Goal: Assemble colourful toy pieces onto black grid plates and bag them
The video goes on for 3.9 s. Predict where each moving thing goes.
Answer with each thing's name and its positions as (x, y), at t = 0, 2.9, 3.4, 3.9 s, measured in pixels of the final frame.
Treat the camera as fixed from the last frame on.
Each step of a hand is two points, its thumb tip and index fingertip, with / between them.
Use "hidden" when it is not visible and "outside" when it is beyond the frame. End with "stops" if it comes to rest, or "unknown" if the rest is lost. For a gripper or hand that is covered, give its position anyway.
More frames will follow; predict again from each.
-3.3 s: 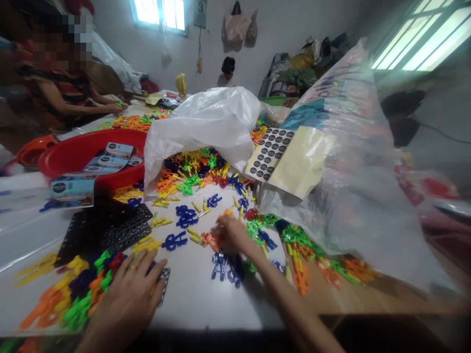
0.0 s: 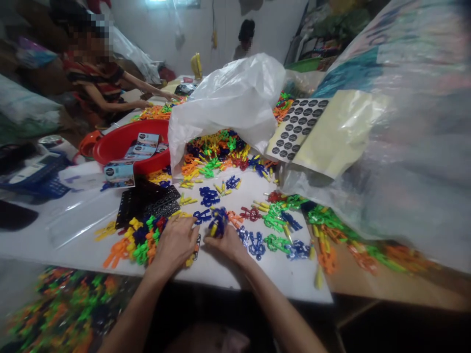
grid plate of colourful toy pieces: (155, 241) (208, 235) (206, 243) (200, 264)
clear plastic bag: (82, 218) hidden hidden (133, 222)
right hand: (206, 238)/(212, 237) (230, 252)/(223, 246) unknown

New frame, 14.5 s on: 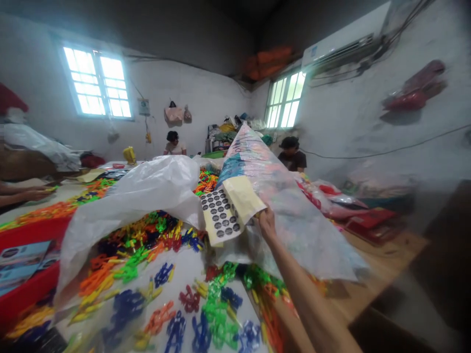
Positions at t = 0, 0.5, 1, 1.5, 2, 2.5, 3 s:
sheet of round black stickers: (231, 209) (258, 225) (270, 224) (235, 269) (231, 299) (172, 263) (179, 268)
right hand: (260, 207)/(256, 202) (281, 202)/(267, 199) (309, 242)/(297, 230) (256, 211)/(242, 202) (235, 223)/(229, 226) unknown

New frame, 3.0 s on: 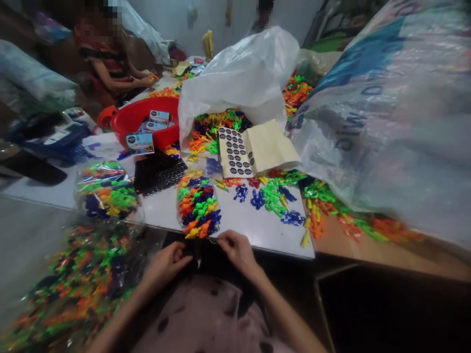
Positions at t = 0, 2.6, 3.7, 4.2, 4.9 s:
sheet of round black stickers: (256, 150) (246, 148) (245, 155) stops
round black sticker: hidden hidden (110, 240) (124, 255) (110, 274)
left hand: (188, 256)/(185, 250) (227, 135)/(226, 138) (120, 245)/(112, 238) (97, 256)/(120, 248) (101, 254)/(99, 251)
right hand: (219, 242)/(217, 244) (231, 133)/(229, 134) (116, 243)/(113, 240) (134, 250)/(134, 251) (119, 265)/(119, 268)

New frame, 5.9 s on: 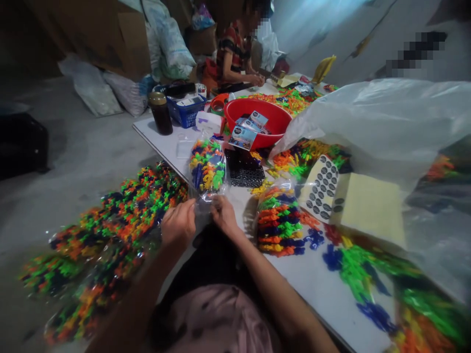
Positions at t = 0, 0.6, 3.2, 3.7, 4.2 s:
bagged pack of colourful toys: (207, 169) (207, 169) (106, 336) hidden hidden
left hand: (192, 208)/(195, 201) (187, 208)/(189, 203) (72, 311)/(75, 311) unknown
right hand: (214, 207)/(210, 198) (214, 201)/(214, 190) (179, 292)/(167, 297) (185, 280)/(174, 283) (223, 289)/(209, 265)

